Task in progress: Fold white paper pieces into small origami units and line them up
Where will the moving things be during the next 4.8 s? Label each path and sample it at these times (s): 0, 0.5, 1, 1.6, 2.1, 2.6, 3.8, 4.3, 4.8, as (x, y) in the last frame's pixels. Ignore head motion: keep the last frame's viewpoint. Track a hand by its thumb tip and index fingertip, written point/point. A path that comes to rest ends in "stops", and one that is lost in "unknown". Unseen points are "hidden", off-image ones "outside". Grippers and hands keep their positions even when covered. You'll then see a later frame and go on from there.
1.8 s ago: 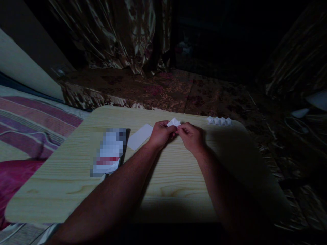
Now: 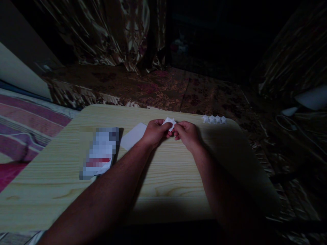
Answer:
left hand: (173, 125)/(173, 129) (173, 124)/(173, 128) (174, 127)/(172, 127) (174, 128)/(171, 129) (173, 126)/(171, 126) (174, 126)/(171, 126) (178, 129)/(174, 131) stops

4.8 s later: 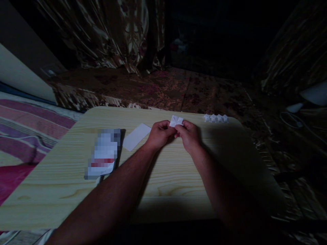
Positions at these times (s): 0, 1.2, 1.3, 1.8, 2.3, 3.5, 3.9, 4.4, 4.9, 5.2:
left hand: (179, 129)/(174, 131) (178, 129)/(175, 131) (177, 129)/(175, 131) (177, 130)/(174, 131) (177, 130)/(174, 132) (174, 126)/(172, 128) (174, 125)/(172, 129) (173, 124)/(172, 127) (173, 124)/(172, 126) (171, 123)/(170, 122)

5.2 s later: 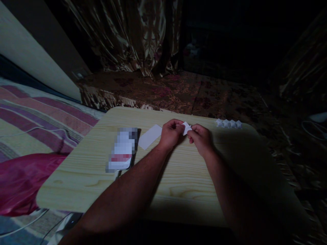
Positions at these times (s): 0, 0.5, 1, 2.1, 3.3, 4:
small white folded origami paper: (186, 127) (186, 126) (185, 127) (185, 135) (188, 140) (188, 140)
left hand: (185, 126)/(184, 125) (187, 128)/(184, 124) (188, 129)/(186, 124) (187, 130)/(186, 128) (191, 137)/(187, 130) (190, 138)/(187, 130)
right hand: (188, 132)/(190, 133) (191, 127)/(191, 127) (190, 129)/(190, 128) (188, 133)/(188, 130) (190, 134)/(190, 134) (190, 133)/(189, 134)

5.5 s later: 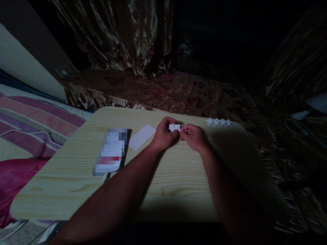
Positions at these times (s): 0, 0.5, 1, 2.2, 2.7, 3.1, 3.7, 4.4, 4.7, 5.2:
left hand: (179, 132)/(176, 122) (181, 129)/(179, 129) (180, 129)/(178, 130) (181, 130)/(180, 131) (181, 130)/(179, 132) (180, 129)/(180, 130) (179, 130)/(177, 129) (177, 128)/(175, 131) (179, 130)/(178, 129) (179, 131)/(179, 128)

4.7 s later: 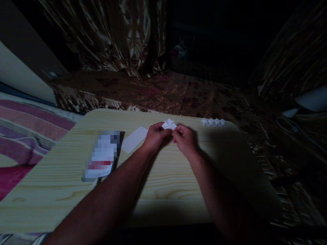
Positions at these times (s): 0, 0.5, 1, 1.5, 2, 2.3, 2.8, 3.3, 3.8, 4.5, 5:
right hand: (173, 131)/(174, 133) (172, 131)/(173, 133) (172, 130)/(173, 133) (173, 130)/(174, 132) (171, 130)/(172, 132) (170, 131)/(171, 132) (174, 130)/(176, 132) (173, 131)/(174, 133) (171, 131)/(173, 134) (178, 129)/(178, 131) (176, 129)/(176, 126)

